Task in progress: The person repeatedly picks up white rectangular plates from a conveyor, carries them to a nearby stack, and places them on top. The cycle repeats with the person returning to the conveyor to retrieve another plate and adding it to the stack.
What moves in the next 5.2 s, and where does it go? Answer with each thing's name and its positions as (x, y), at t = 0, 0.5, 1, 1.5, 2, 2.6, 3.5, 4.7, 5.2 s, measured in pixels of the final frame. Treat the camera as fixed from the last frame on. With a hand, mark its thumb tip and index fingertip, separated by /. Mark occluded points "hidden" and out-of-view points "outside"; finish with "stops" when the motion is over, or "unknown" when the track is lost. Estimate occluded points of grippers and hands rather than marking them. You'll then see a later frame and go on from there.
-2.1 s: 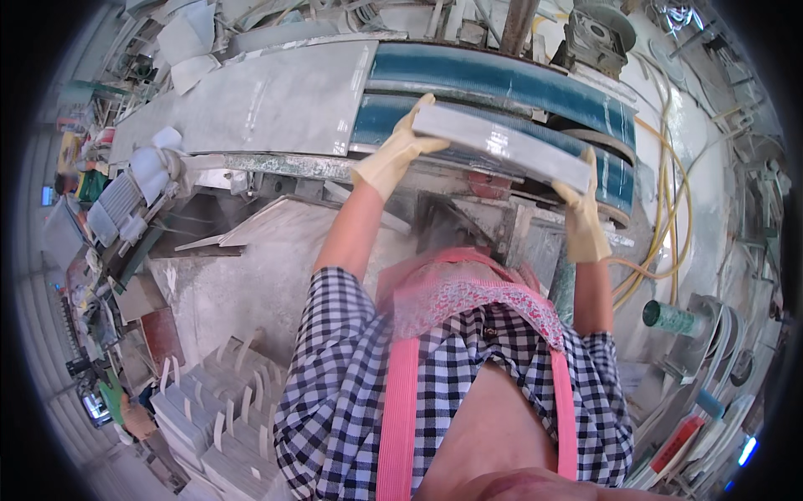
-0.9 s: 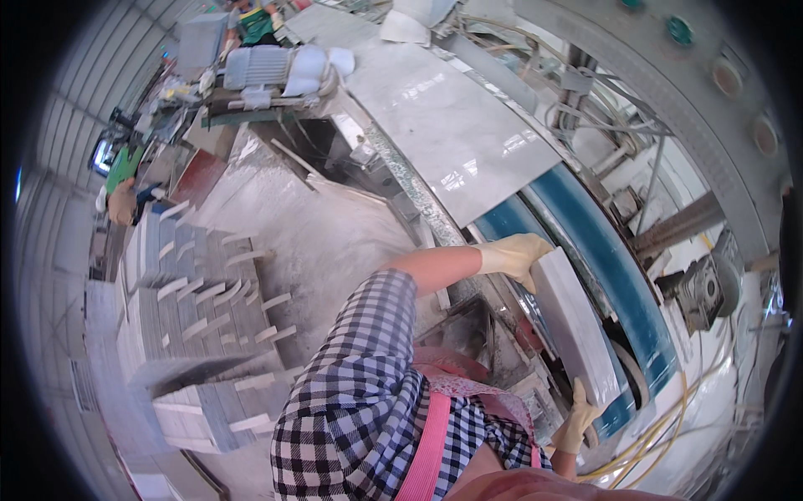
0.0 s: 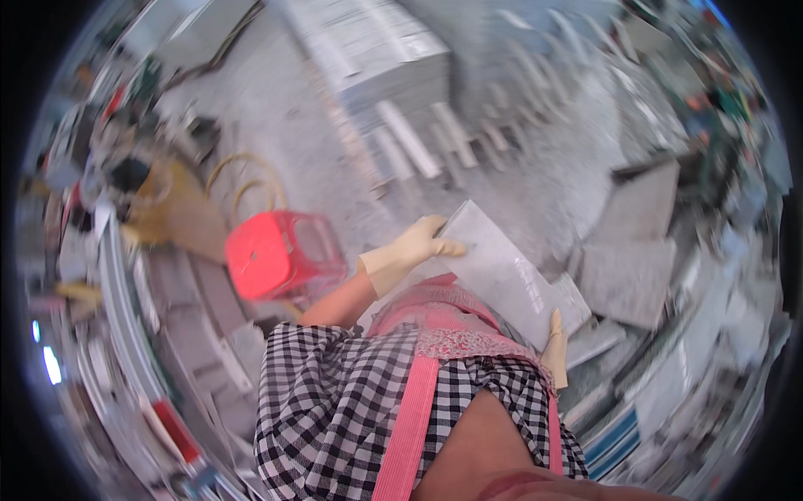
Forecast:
bundle of white marble plates: (502, 269) (439, 196) (361, 128) (346, 94) (336, 62) (345, 29) (340, 33) (337, 26) (350, 26)
left hand: (460, 254)/(457, 237) (372, 174)/(360, 171) (287, 81)/(295, 81) (274, 45)/(283, 42) (279, 17)/(286, 20) (283, 12)/(280, 9) (282, 14)/(285, 18) (281, 15)/(283, 16) (286, 13)/(289, 20)
right hand: (557, 312)/(546, 309) (490, 151)/(488, 157) (386, 55)/(416, 67) (361, 42)/(374, 48) (328, 4)/(351, 10) outside outside outside outside

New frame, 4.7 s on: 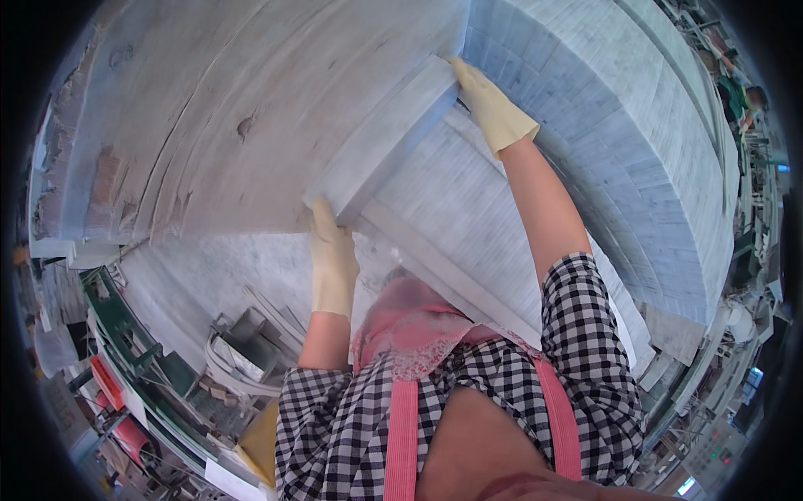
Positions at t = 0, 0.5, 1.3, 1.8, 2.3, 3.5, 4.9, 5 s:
bundle of white marble plates: (381, 138) (403, 140) (399, 143) (404, 154) (408, 156) (324, 137) stops
left hand: (339, 213)/(329, 201) (349, 203)/(347, 202) (387, 205)/(341, 198) (378, 217)/(363, 209) (344, 213)/(350, 208) (315, 238)/(316, 240) (384, 262)/(381, 262) (381, 272)/(385, 268)
right hand: (464, 66)/(453, 63) (467, 75)/(462, 70) (471, 65)/(464, 70) (481, 82)/(469, 81) (482, 86)/(468, 86) (587, 357)/(579, 338) (540, 411)/(533, 397) (548, 417)/(543, 405)

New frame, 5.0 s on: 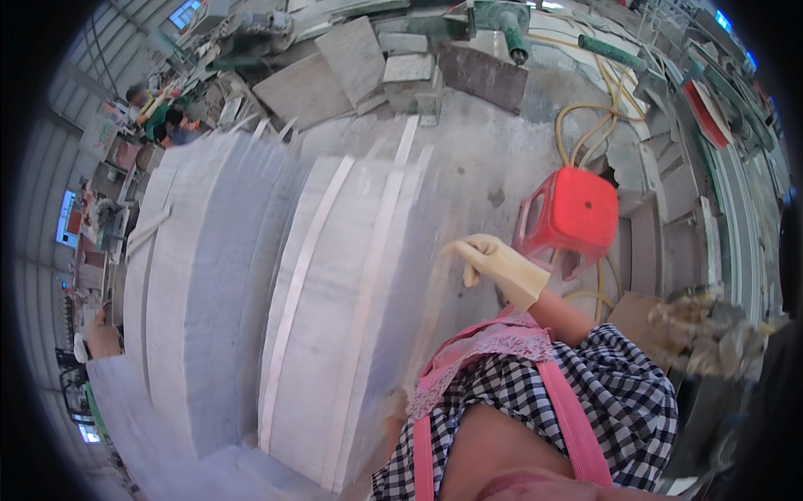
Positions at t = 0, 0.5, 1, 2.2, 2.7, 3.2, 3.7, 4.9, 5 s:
bundle of white marble plates: hidden hidden hidden hidden hidden outside (449, 0) outside outside
left hand: (405, 395)/(403, 391) (449, 269)/(447, 273) (452, 166)/(452, 172) (400, 127)/(402, 138) (375, 77)/(381, 84) (369, 80)/(387, 88) (369, 81)/(378, 86) outside outside
right hand: (457, 245)/(448, 251) (575, 176)/(561, 183) (565, 144)/(560, 152) (486, 49)/(484, 58) (464, 6)/(462, 12) outside outside outside outside

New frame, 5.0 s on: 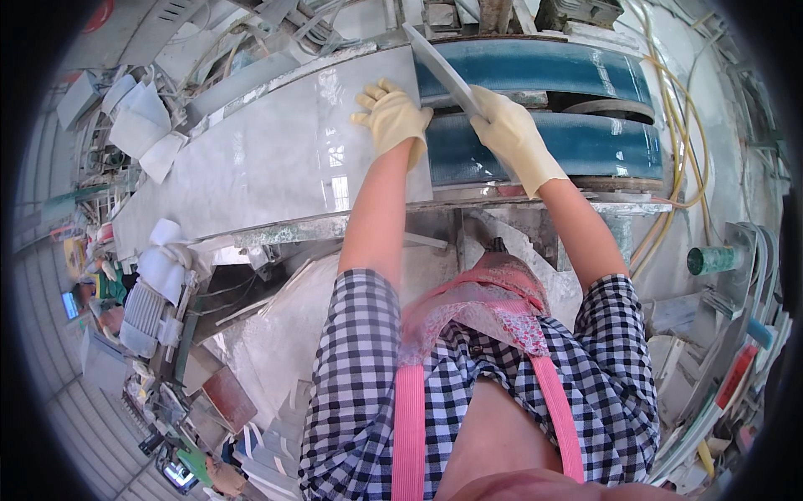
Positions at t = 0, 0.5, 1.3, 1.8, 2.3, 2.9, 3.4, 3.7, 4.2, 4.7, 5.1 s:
bundle of white marble plates: (457, 91) (441, 89) (426, 85) (395, 84) (384, 79) (384, 77) (388, 69) (394, 67) (386, 65) (392, 67) (403, 67)
white marble plate: (397, 123) (374, 117) hidden hidden hidden hidden hidden hidden hidden hidden hidden
white marble plate: hidden hidden hidden hidden (302, 129) (302, 129) (329, 115) (382, 95) hidden hidden hidden
left hand: (428, 112)/(381, 86) (357, 93)/(359, 90) (378, 108)/(332, 92) (317, 100)/(320, 98) (343, 92)/(325, 88) (331, 111)/(303, 111) (303, 101)/(307, 98) (368, 83)/(377, 78) (302, 118)/(267, 110) (260, 106)/(263, 107) (367, 72)/(382, 74)
right hand: (476, 113)/(472, 97) (450, 98)/(442, 81) (446, 113)/(448, 97) (417, 105)/(420, 89) (399, 101)/(401, 71) (405, 99)/(410, 77) (395, 84)/(408, 67) (391, 85)/(418, 68) (408, 89)/(421, 59) (403, 84)/(424, 65) (401, 86)/(431, 61)

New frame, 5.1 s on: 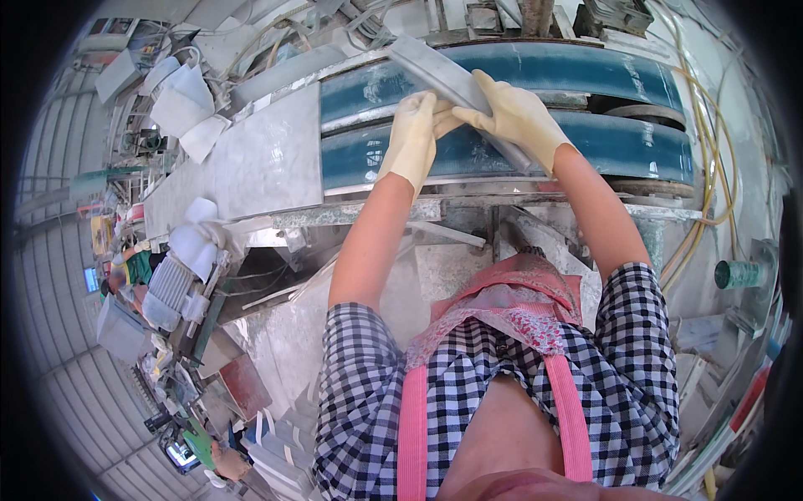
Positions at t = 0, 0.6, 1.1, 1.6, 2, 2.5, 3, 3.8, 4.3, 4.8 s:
bundle of white marble plates: (462, 93) (455, 85) (459, 85) (467, 85) (469, 89) (472, 90) (482, 147) (490, 144) (503, 151) (505, 141)
white marble plate: (296, 149) (296, 149) (299, 136) (415, 124) hidden hidden hidden hidden hidden hidden
left hand: (430, 94)/(441, 96) (331, 131)/(300, 129) (320, 128)/(308, 130) (382, 113)/(385, 112) (437, 95)/(451, 96) (339, 273)/(347, 263) (364, 221)/(357, 203) (430, 172)/(397, 125) (429, 188)/(405, 147) (436, 190)/(428, 154)
right hand: (461, 111)/(486, 89) (479, 113)/(493, 81) (479, 114)/(497, 89) (474, 98)/(501, 87) (464, 113)/(500, 85) (467, 91)/(476, 66) (485, 163)/(460, 113) (558, 162)/(571, 114) (567, 167)/(570, 140) (581, 160)/(576, 143)

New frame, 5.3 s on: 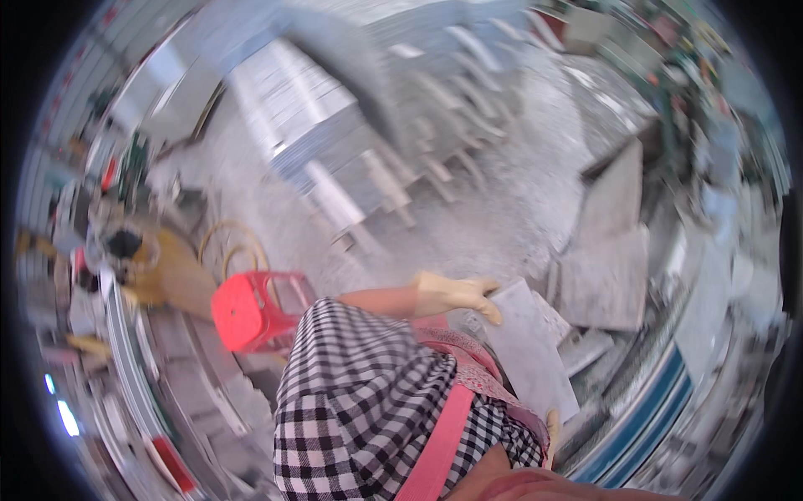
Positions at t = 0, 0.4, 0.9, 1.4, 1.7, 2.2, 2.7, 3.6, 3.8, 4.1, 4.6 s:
bundle of white marble plates: (529, 351) (336, 243) (253, 180) (234, 143) (217, 129) (230, 83) (246, 62) (241, 59) (244, 71) stops
left hand: (495, 327)/(503, 300) (277, 257)/(285, 242) (215, 207)/(222, 200) (202, 156)/(215, 156) (191, 140)/(204, 140) (209, 103)/(214, 105) (229, 85)/(227, 84) (222, 86)/(222, 85) (224, 94)/(227, 98) (224, 88)/(228, 91) (224, 86)/(226, 95)
right hand: (545, 412)/(545, 400) (408, 242)/(416, 232) (291, 154)/(304, 146) (261, 126)/(280, 121) (235, 114)/(252, 110) (242, 63)/(259, 59) (263, 35)/(266, 39) (255, 29)/(266, 34) (264, 35)/(272, 40) (274, 41)/(282, 46) (271, 43)/(280, 49)

